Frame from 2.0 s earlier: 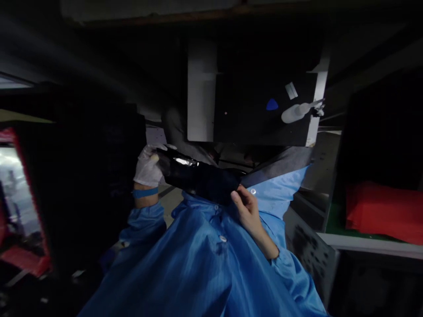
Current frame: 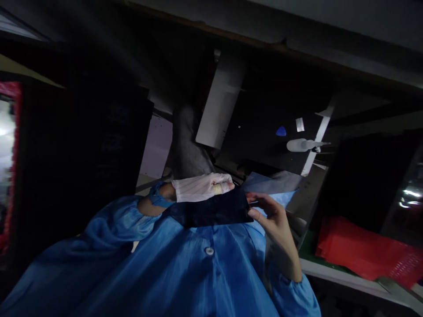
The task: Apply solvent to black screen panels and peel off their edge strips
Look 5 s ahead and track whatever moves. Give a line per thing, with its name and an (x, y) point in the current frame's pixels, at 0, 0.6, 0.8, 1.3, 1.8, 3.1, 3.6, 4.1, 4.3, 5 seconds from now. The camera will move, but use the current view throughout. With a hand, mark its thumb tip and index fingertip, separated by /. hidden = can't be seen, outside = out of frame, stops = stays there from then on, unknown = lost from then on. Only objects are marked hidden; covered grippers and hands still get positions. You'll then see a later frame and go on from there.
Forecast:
black screen panel: (213, 209) (212, 204) (212, 201) (213, 202) (212, 203) (213, 203) (213, 202) (210, 201) (209, 200) (204, 197)
translucent solvent squeeze bottle: (300, 145) (310, 160) (296, 179) (262, 226) (260, 225) (263, 229) (263, 231) (262, 234) (260, 235) (262, 241)
left hand: (235, 188)/(221, 191) (226, 183)/(214, 183) (226, 182)/(214, 181) (227, 182)/(215, 181) (227, 182)/(216, 182) (227, 183)/(215, 183) (225, 183)/(215, 182) (220, 179)/(210, 179) (217, 177)/(208, 178) (209, 173)/(199, 172)
right hand: (247, 208)/(245, 199) (295, 157)/(296, 154) unknown

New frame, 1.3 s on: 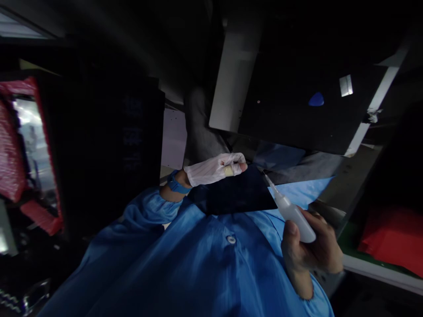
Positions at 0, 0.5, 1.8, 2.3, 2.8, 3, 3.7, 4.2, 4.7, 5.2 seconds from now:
black screen panel: (234, 191) (233, 192) (234, 192) (233, 191) (231, 190) (229, 189) (223, 186) (221, 184) (221, 184) (226, 191)
translucent solvent squeeze bottle: (295, 219) (292, 217) (296, 222) (297, 224) (295, 228) (294, 229) (296, 235) (297, 238) (297, 240) (342, 171)
left hand: (248, 169)/(234, 168) (249, 169)/(235, 169) (248, 169)/(235, 170) (246, 169)/(234, 169) (240, 166)/(228, 166) (236, 164)/(226, 165) (228, 160)/(216, 160) (220, 157)/(213, 157) (220, 157)/(210, 155) (229, 165)/(222, 168)
right hand: (287, 214)/(293, 205) (280, 212)/(283, 204) (281, 214)/(284, 205) (281, 212)/(282, 210) (281, 220)/(287, 217) (283, 218)/(291, 214) (286, 222)/(291, 221) (290, 229)/(294, 230) (288, 230)/(294, 229) (330, 177)/(347, 175)

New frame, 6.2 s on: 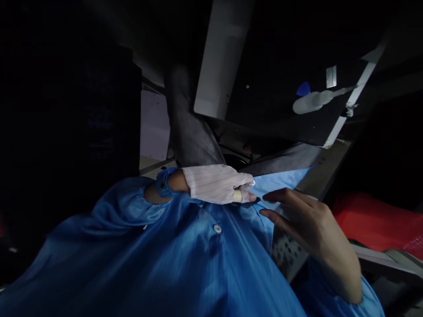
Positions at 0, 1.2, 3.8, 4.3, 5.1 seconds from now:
black screen panel: (246, 205) (252, 215) (250, 224) (249, 223) (244, 220)
left hand: (245, 196)/(236, 193) (245, 211)/(233, 211) (256, 217)/(251, 215) (251, 213)/(252, 217) (260, 209)/(248, 217)
right hand: (262, 209)/(264, 201) (260, 215)/(260, 225) (253, 221)/(254, 230) (257, 219)/(256, 232) (249, 214)/(247, 221)

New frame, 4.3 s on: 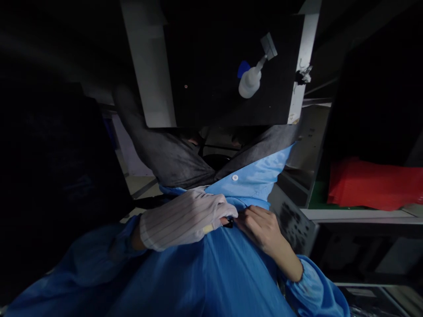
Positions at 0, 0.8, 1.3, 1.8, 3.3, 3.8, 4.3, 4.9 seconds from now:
black screen panel: (229, 222) (227, 219) (223, 216) (211, 209) (201, 221) (204, 212) (204, 214) (199, 213)
left hand: (225, 212)/(231, 215) (229, 208)/(228, 216) (218, 204)/(225, 212) (204, 198)/(209, 211) (205, 195)/(188, 206) unknown
right hand: (236, 216)/(240, 228) (234, 210)/(237, 217) (233, 209)/(236, 216) (234, 213)/(235, 214) (210, 216)/(208, 223) (210, 217)/(208, 222) (233, 200)/(232, 206) (227, 207)/(222, 219)

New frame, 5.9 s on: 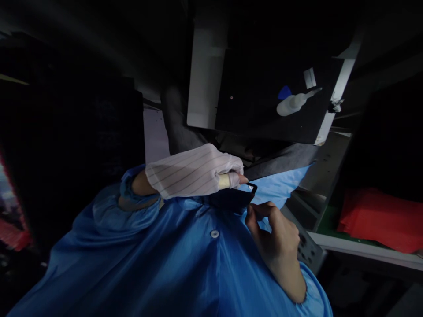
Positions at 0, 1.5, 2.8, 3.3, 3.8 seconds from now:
black screen panel: (228, 197) (220, 191) (211, 185) (210, 186) (203, 180)
left hand: (242, 174)/(234, 189) (241, 162)/(229, 176) unknown
right hand: (252, 204)/(250, 214) (245, 211)/(245, 220) (243, 215)/(242, 224) (242, 217)/(242, 225) (244, 212)/(243, 220)

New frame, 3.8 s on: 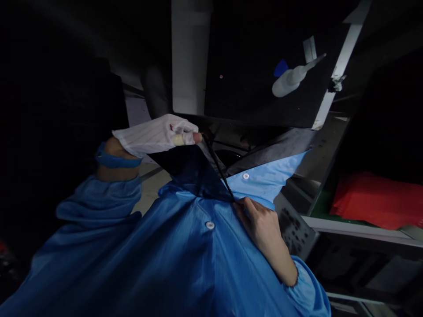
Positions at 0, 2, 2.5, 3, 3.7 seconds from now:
black screen panel: (195, 171) (195, 179) (193, 177) (195, 175) (173, 167)
translucent solvent squeeze bottle: (290, 80) (290, 80) (290, 80) (290, 80) (297, 94)
right hand: (239, 202)/(238, 209) (231, 207)/(235, 217) (231, 205)/(234, 213) (230, 204)/(236, 204) (281, 95)/(286, 86)

